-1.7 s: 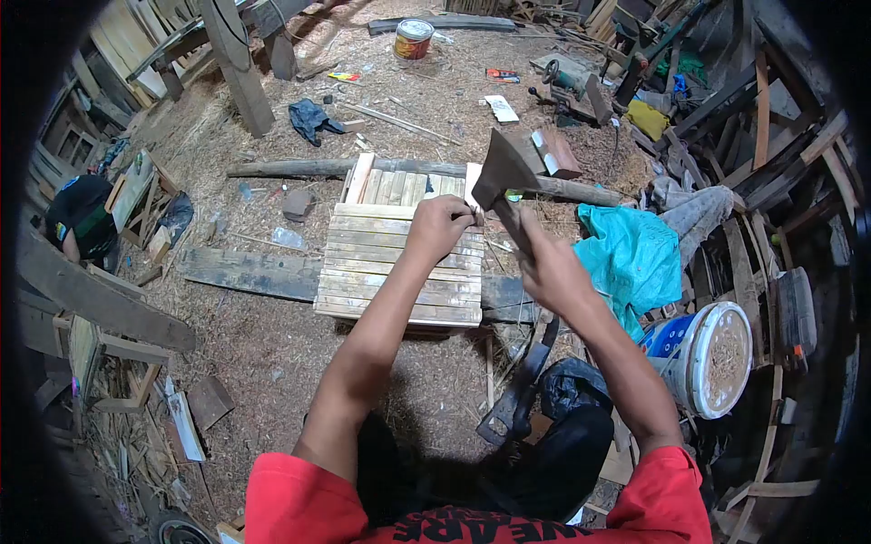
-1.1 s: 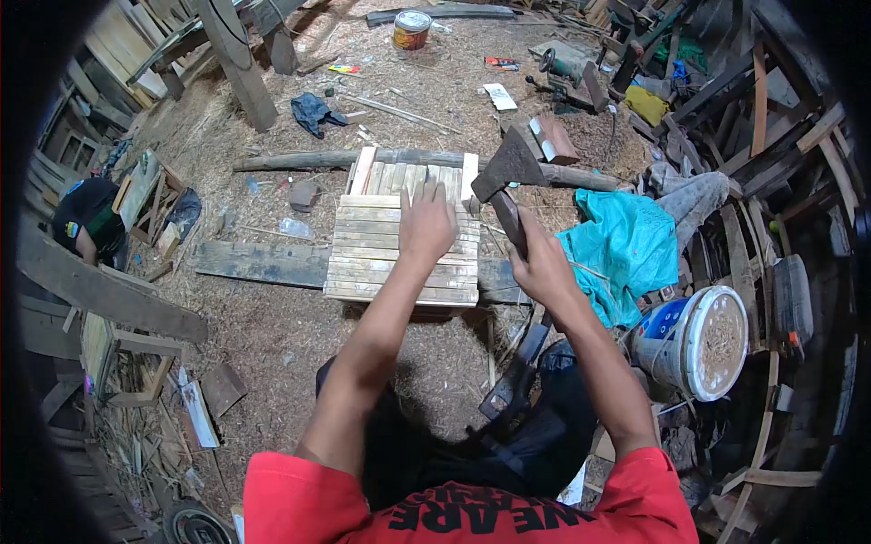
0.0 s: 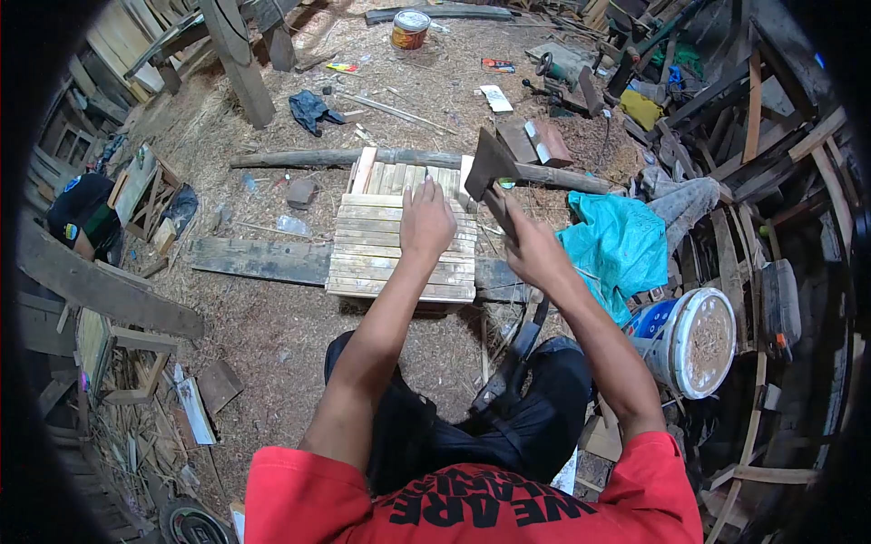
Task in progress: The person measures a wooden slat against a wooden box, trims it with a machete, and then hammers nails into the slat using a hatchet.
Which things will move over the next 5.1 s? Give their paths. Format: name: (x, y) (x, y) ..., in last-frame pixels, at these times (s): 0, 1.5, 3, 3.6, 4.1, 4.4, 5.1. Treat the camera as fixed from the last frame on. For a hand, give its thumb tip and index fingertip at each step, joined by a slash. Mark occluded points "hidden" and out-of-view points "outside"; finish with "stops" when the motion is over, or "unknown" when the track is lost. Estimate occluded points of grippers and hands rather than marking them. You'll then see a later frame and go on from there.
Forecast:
hatchet with wooden handle: (495, 194) (506, 172) (503, 192) (510, 155) (505, 183) (499, 230) (484, 258)
left hand: (445, 200)/(435, 183) (445, 203)/(434, 185) (442, 199)/(432, 179) (443, 204)/(433, 183) (443, 203)/(434, 184) (441, 201)/(431, 184) (365, 219)/(334, 230)
right hand: (513, 242)/(511, 196) (517, 224)/(526, 173) (512, 237)/(518, 189) (510, 197)/(526, 144) (503, 224)/(518, 186) (469, 254)/(492, 248) (465, 260)/(475, 266)

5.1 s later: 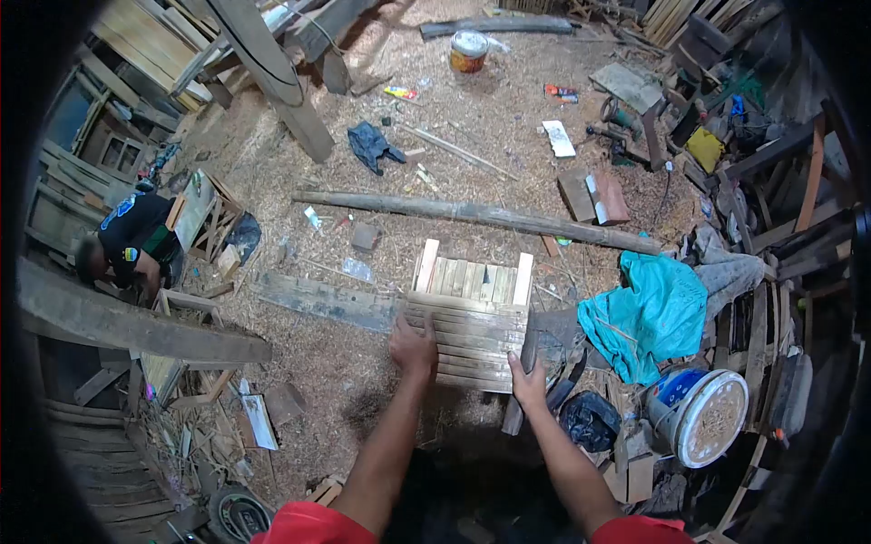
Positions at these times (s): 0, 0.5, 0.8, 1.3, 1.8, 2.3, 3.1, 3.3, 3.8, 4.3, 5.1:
hatchet with wooden handle: (528, 354) (534, 356) (533, 350) (529, 348) (502, 365) (459, 368) (457, 371) (462, 373) (478, 375) (446, 372) (471, 372)
slatted wooden box: (465, 326) (469, 327) (466, 321) (458, 317) (431, 330) (400, 335) stops
pale wooden slat: (465, 305) (465, 298) (465, 294) (450, 294) (425, 314) (391, 320) (386, 326) (389, 332) (390, 330) (390, 330) (400, 323)
left hand: (429, 318)/(401, 319) (427, 316)/(401, 318) (429, 316)/(402, 316) (423, 322)/(409, 316) (381, 342)/(382, 333) (353, 338)/(354, 331) (356, 339)/(353, 337) (364, 347)/(337, 319) (411, 360)/(395, 327) unknown
right hand: (511, 357)/(520, 356) (512, 361)/(524, 357) (515, 359)/(523, 355) (508, 349)/(515, 352) (481, 365)/(490, 366) (439, 368)/(448, 365) (436, 369)/(450, 370) (437, 374)/(456, 377) (457, 382)/(475, 382) (430, 387)/(453, 371) (453, 388)/(471, 377)

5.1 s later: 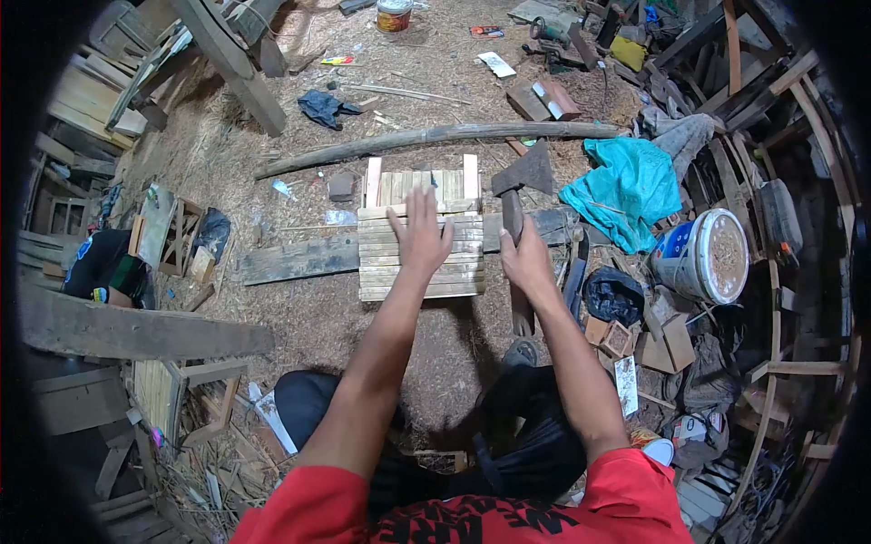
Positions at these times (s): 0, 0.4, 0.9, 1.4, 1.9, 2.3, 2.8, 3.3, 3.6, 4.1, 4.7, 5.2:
hatchet with wooden handle: (514, 211) (507, 218) (510, 222) (493, 184) (490, 201) (493, 202) (483, 210) (512, 204) (514, 265) (508, 294) stops
pale wooden slat: (419, 209) (421, 233) (417, 205) stops
narrow scrap wood stick: (559, 281) (559, 281) (559, 281) (559, 281) (559, 281) (559, 281) (559, 281) (559, 281) (559, 281) (559, 281) (561, 264) (540, 219)
left hand: (449, 223)/(426, 189) (461, 250)/(443, 220) (457, 222)/(437, 193) (455, 216)/(434, 187) (454, 216)/(436, 185) unknown
right hand: (504, 231)/(515, 221) (503, 239)/(513, 227) (506, 245)/(517, 227) (486, 210)/(497, 181) (490, 225)/(497, 206) (487, 223)/(491, 199) (489, 241)/(494, 221) (501, 224)/(513, 217) (505, 261)/(518, 274) (529, 284)/(533, 286) (572, 228)/(577, 225) (574, 163)/(573, 159)

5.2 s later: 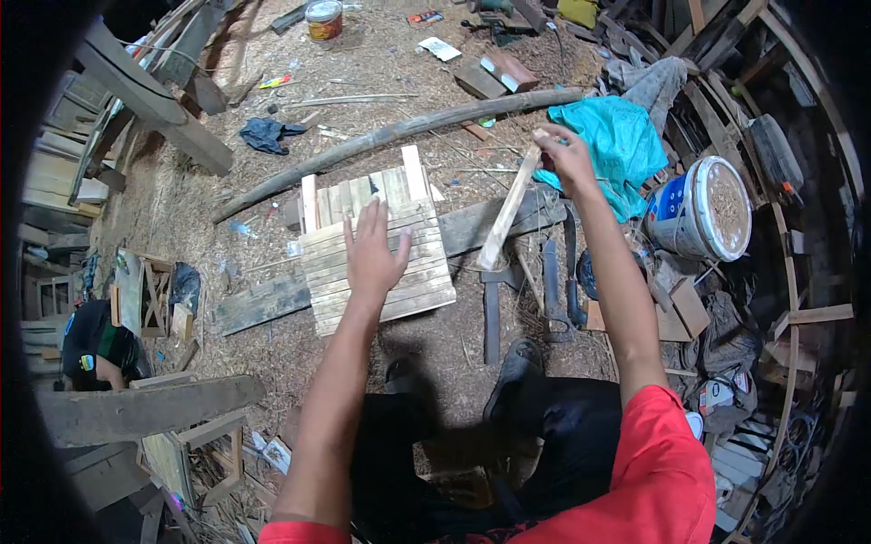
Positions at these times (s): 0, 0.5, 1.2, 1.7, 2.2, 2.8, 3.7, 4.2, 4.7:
hatchet with wooden handle: (491, 302) (491, 302) (491, 302) (491, 298) (489, 223) (429, 216) (428, 206) (431, 189) (436, 211)
narrow scrap wood stick: (510, 208) (418, 447) (519, 183) hidden hidden hidden hidden hidden hidden
right hand: (536, 134)/(534, 130) (371, 344)/(363, 329) (540, 239)/(541, 258) (478, 302)/(495, 303) (487, 236)/(499, 223) (453, 241)/(453, 209) (448, 234)/(444, 195) (435, 220)/(443, 177) (451, 233)/(450, 208)

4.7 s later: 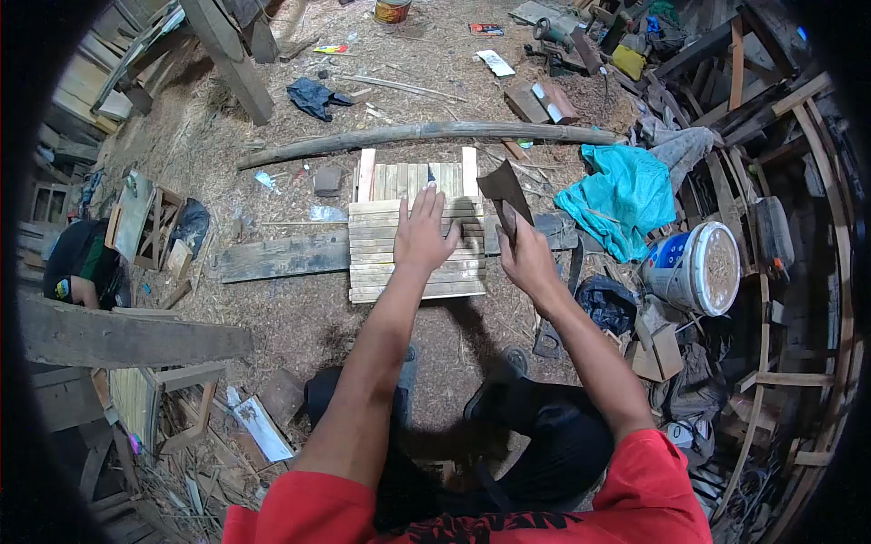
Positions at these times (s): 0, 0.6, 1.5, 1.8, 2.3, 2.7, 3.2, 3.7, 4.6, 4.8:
hatchet with wooden handle: (506, 211) (512, 229) (501, 238) (545, 227) (572, 269) (556, 236) (512, 217) (502, 212) (525, 224) (522, 224)
left hand: (456, 222)/(439, 192) (456, 223)/(439, 192) (445, 217)/(442, 194) (438, 208)/(438, 193) (450, 197)/(444, 193) (455, 214)/(456, 203) (453, 211)/(452, 199) stops
right hand: (504, 233)/(508, 211) (508, 245)/(512, 227) (509, 242)/(505, 221) (528, 234)/(534, 237) (544, 268)/(543, 286) (531, 243)/(535, 245) (496, 233)/(504, 213) (492, 227)/(497, 210) (513, 240)/(524, 229) (511, 238)/(521, 229)

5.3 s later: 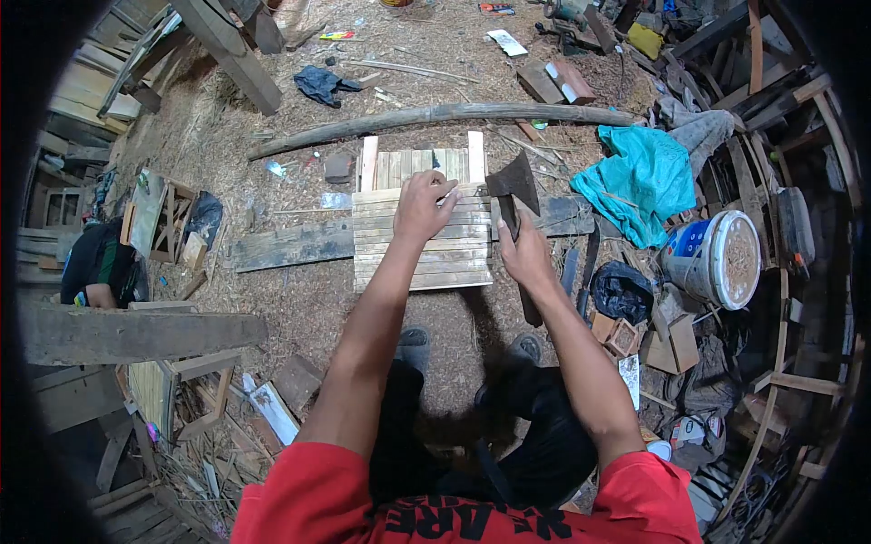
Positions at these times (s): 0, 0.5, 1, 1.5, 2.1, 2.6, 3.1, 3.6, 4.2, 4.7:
hatchet with wooden handle: (509, 208) (501, 205) (508, 201) (514, 203) (499, 204) (514, 204) (516, 213) (523, 217) (500, 289) (560, 198)
slatted wooden box: (422, 218) (422, 218) (422, 218) (422, 218) (422, 218) (422, 218) (422, 218) (422, 218) (424, 232) (451, 229)
pale wooden slat: (418, 193) (416, 190) (416, 188) (417, 188) (415, 188) (418, 188) (416, 189) (418, 187) (429, 207) (437, 240)
left hand: (457, 194)/(455, 184) (457, 191)/(452, 182) (458, 190)/(455, 179) (457, 187)/(455, 179) (455, 189)/(455, 178) (454, 187)/(454, 178) (453, 186)/(454, 179) (452, 181)/(450, 173) (457, 162)/(430, 160) (386, 205)/(383, 223)
right hand: (504, 223)/(515, 211) (496, 227)/(502, 209) (502, 214)/(508, 197) (506, 216)/(513, 200) (497, 223)/(503, 205) (508, 221)/(511, 202) (501, 226)/(504, 201) (507, 231)/(511, 229) (487, 281)/(485, 280) (547, 193)/(543, 197)

